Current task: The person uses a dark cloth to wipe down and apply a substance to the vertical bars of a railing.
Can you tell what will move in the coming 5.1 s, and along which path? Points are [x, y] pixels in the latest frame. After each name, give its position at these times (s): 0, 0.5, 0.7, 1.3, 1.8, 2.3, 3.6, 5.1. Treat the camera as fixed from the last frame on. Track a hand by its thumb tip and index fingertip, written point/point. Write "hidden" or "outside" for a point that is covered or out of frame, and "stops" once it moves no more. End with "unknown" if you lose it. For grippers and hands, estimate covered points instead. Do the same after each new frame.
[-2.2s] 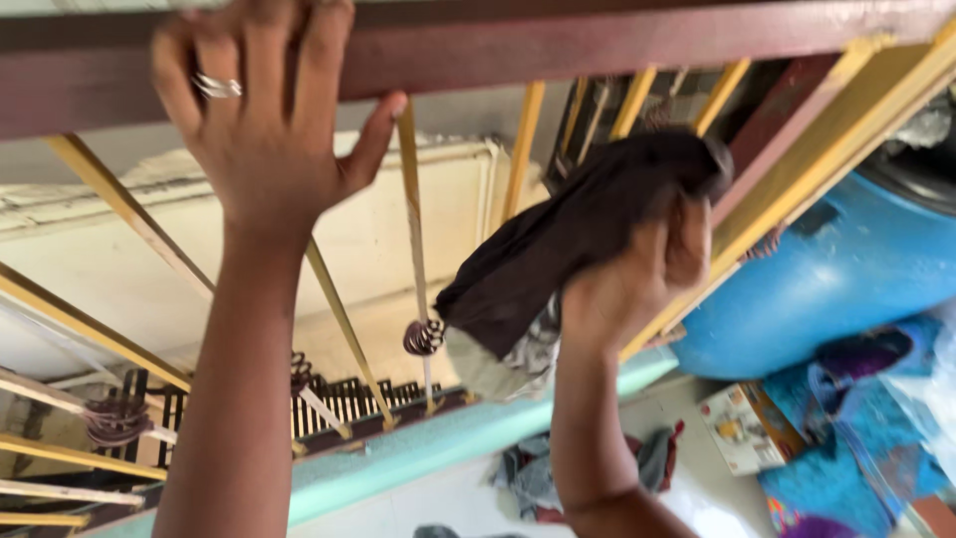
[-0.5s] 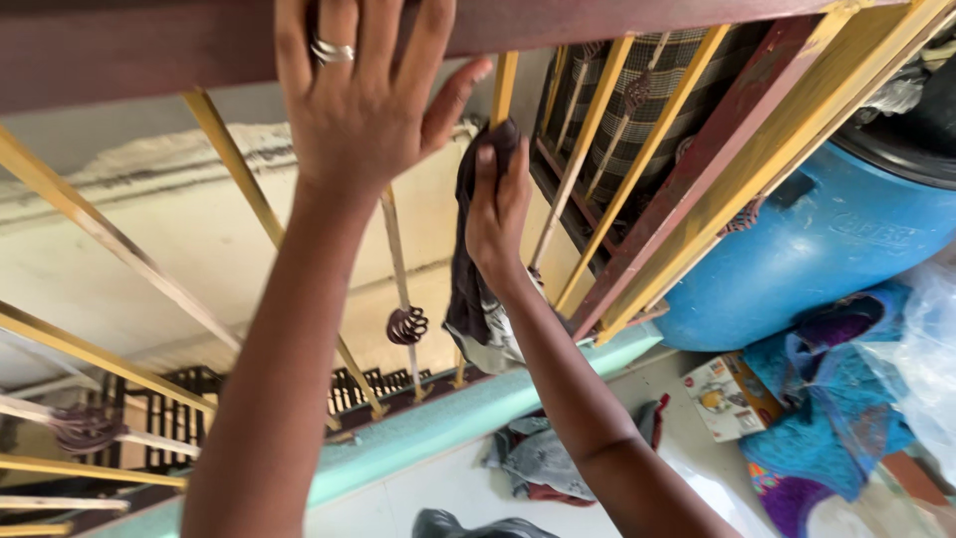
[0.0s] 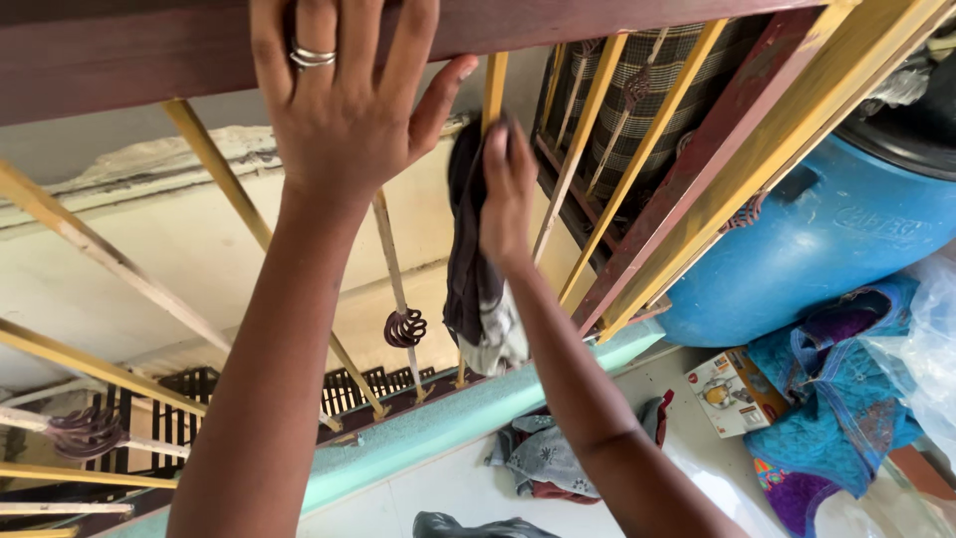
dark cloth with grey patterned end: [472, 262] [490, 222] [485, 222] [465, 281] [457, 324] [459, 322] [462, 354] [457, 357]
left hand: [447, 61]/outside [440, 64]/outside [444, 68]/outside [436, 52]/outside [468, 113]/outside [456, 197]/[451, 199] [462, 181]/[454, 184] [436, 238]/[423, 239]
right hand: [499, 127]/[486, 146] [507, 82]/[475, 102] [514, 95]/[486, 108] [480, 144]/[473, 143] [465, 229]/[460, 232] [471, 243]/[463, 238] [458, 295]/[458, 294] [435, 308]/[448, 285]

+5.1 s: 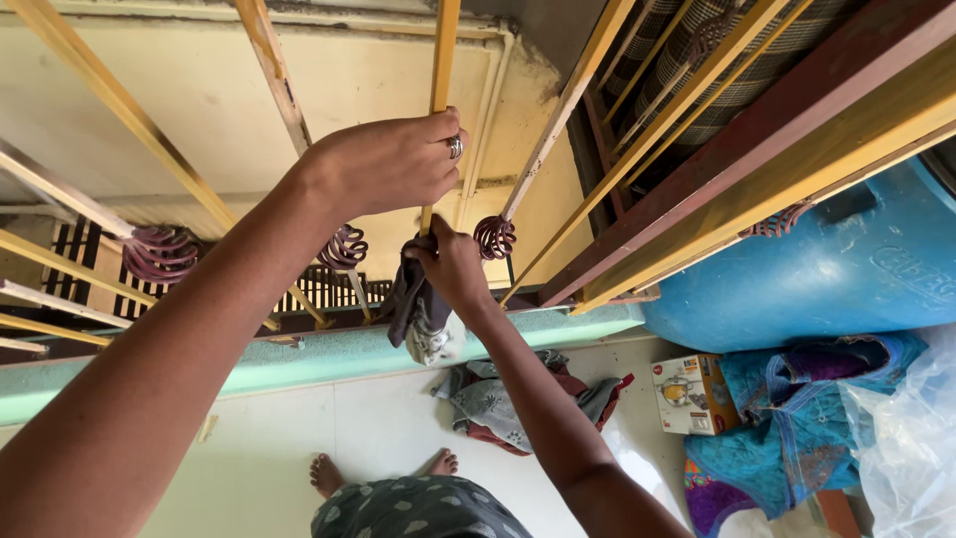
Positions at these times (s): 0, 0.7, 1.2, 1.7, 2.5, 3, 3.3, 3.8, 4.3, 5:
dark cloth with grey patterned end: [420, 303] [431, 320] [411, 331] [398, 316] [396, 342] [400, 332] [394, 336] [394, 348] [380, 346] [645, 157]
left hand: [420, 157]/[401, 153] [437, 202]/[439, 181] [420, 246]/[396, 251] [422, 238]/[404, 237] [417, 243]/[398, 243] [419, 234]/[397, 239] [417, 235]/[395, 242] [426, 236]/[401, 245] [396, 261]/[389, 255] [426, 209]/[421, 213]
right hand: [410, 242]/[431, 220] [423, 254]/[432, 249] [426, 285]/[432, 280] [421, 275]/[433, 269] [408, 304]/[420, 306] [409, 311]/[420, 309] [407, 309]/[417, 307] [411, 320]/[421, 314] [409, 304]/[423, 287] outside

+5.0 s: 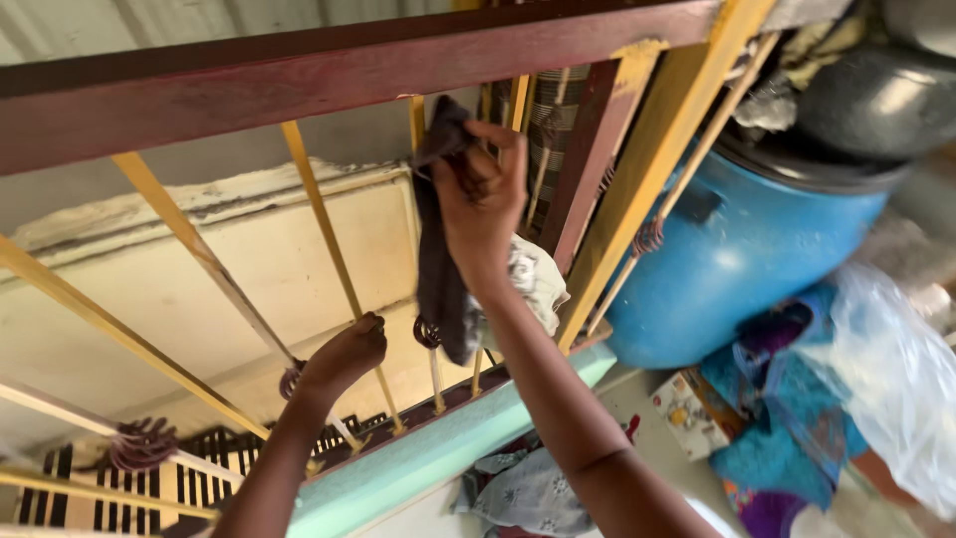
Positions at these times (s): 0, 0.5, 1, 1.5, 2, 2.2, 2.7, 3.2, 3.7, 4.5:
dark cloth with grey patterned end: [456, 254] [410, 260] [398, 258] [373, 279] [383, 286] [380, 279] [376, 274] [383, 289] [385, 304] [391, 356]
left hand: [360, 332]/[357, 337] [302, 170]/[291, 176] [272, 188]/[266, 187] [271, 192]/[271, 200] [276, 184]/[278, 196] [279, 187]/[280, 195] [285, 189]/[282, 199] [295, 194]/[290, 211] [342, 188]/[289, 207] [362, 198]/[229, 188]
right hand: [440, 156]/[474, 121] [393, 137]/[392, 130] [405, 116]/[369, 154] [361, 150]/[376, 134] [379, 168]/[377, 161] [383, 142]/[375, 147] [381, 147]/[374, 138] [388, 164]/[379, 163] [387, 197]/[387, 175] [394, 283]/[387, 275]

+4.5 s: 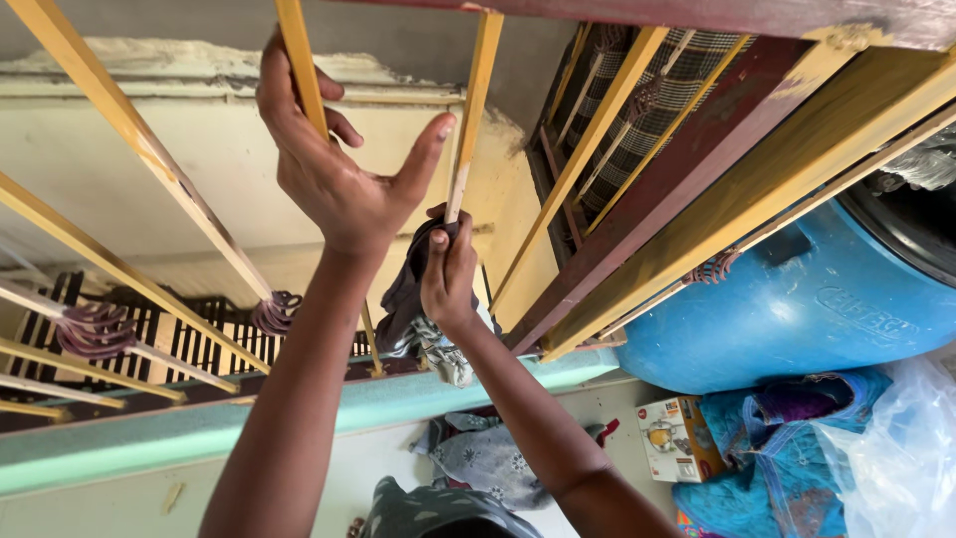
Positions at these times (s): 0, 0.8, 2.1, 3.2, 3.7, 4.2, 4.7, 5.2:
dark cloth with grey patterned end: [415, 309] [425, 346] [462, 364] [435, 351] [417, 358] [412, 356] [434, 357] [426, 349]
left hand: [444, 117]/[277, 47] [472, 197]/[473, 188] [461, 200]/[464, 221] [452, 210]/[456, 222] [458, 208]/[462, 224] [452, 208]/[457, 226] [451, 207]/[455, 223] [399, 306]/[382, 283]
right hand: [445, 230]/[438, 216] [446, 288]/[435, 276] [433, 288]/[431, 270] [419, 278]/[402, 289] [440, 284]/[420, 279] [438, 284]/[428, 283] [417, 282]/[414, 306] [444, 265]/[429, 296]

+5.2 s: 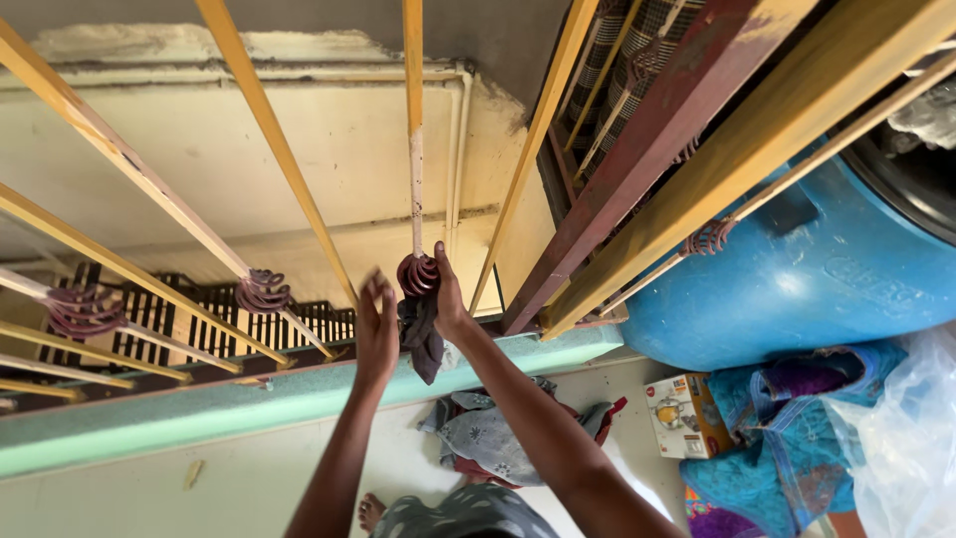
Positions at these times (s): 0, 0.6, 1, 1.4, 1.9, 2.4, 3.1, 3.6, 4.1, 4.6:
dark cloth with grey patterned end: [421, 332] [435, 328] [433, 334] [434, 342] [434, 336] [434, 334] [436, 332] [438, 329] [439, 334] [437, 344]
left hand: [389, 287]/[374, 265] [401, 276]/[415, 259] [419, 287]/[403, 259] [422, 291]/[410, 263] [419, 292]/[406, 263] [418, 292]/[409, 259] [419, 294]/[406, 266] [418, 292]/[406, 260] [423, 292]/[407, 264] [426, 295]/[408, 268]
right hand: [439, 246]/[424, 279] [454, 265]/[441, 269] [451, 297]/[447, 281] [450, 280]/[445, 267] [455, 275]/[446, 269] [452, 279]/[441, 272] [456, 263]/[446, 256] [454, 262]/[443, 255] [446, 262]/[437, 256] [433, 283]/[422, 273]

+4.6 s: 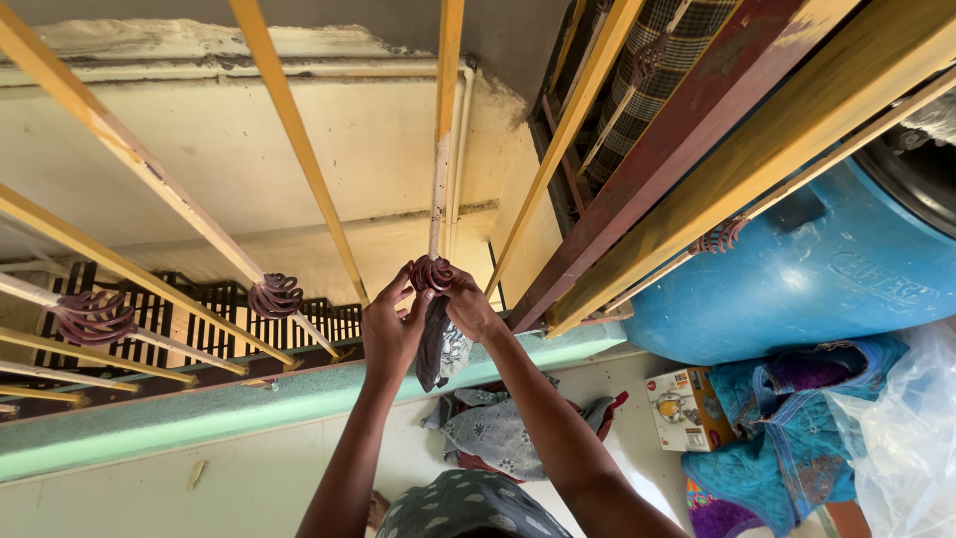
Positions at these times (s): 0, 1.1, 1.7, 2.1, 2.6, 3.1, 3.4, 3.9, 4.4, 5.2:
dark cloth with grey patterned end: [439, 339] [482, 350] [426, 364] [433, 363] [432, 342] [403, 341] [404, 336] [418, 348] [406, 345] [423, 343]
left hand: [430, 290]/[410, 263] [422, 300]/[414, 278] [413, 298]/[415, 301] [418, 294]/[415, 301] [417, 297]/[417, 300] [394, 264]/[391, 265] [396, 279]/[390, 278] [405, 289]/[397, 287] [387, 268]/[381, 280] [405, 280]/[391, 298]
right hand: [435, 278]/[422, 267] [438, 288]/[441, 277] [430, 286]/[437, 293] [440, 287]/[440, 287] [432, 286]/[430, 286] [408, 290]/[417, 296] [412, 297]/[424, 298] [427, 291]/[435, 285] [414, 295]/[423, 294] [428, 290]/[437, 286]

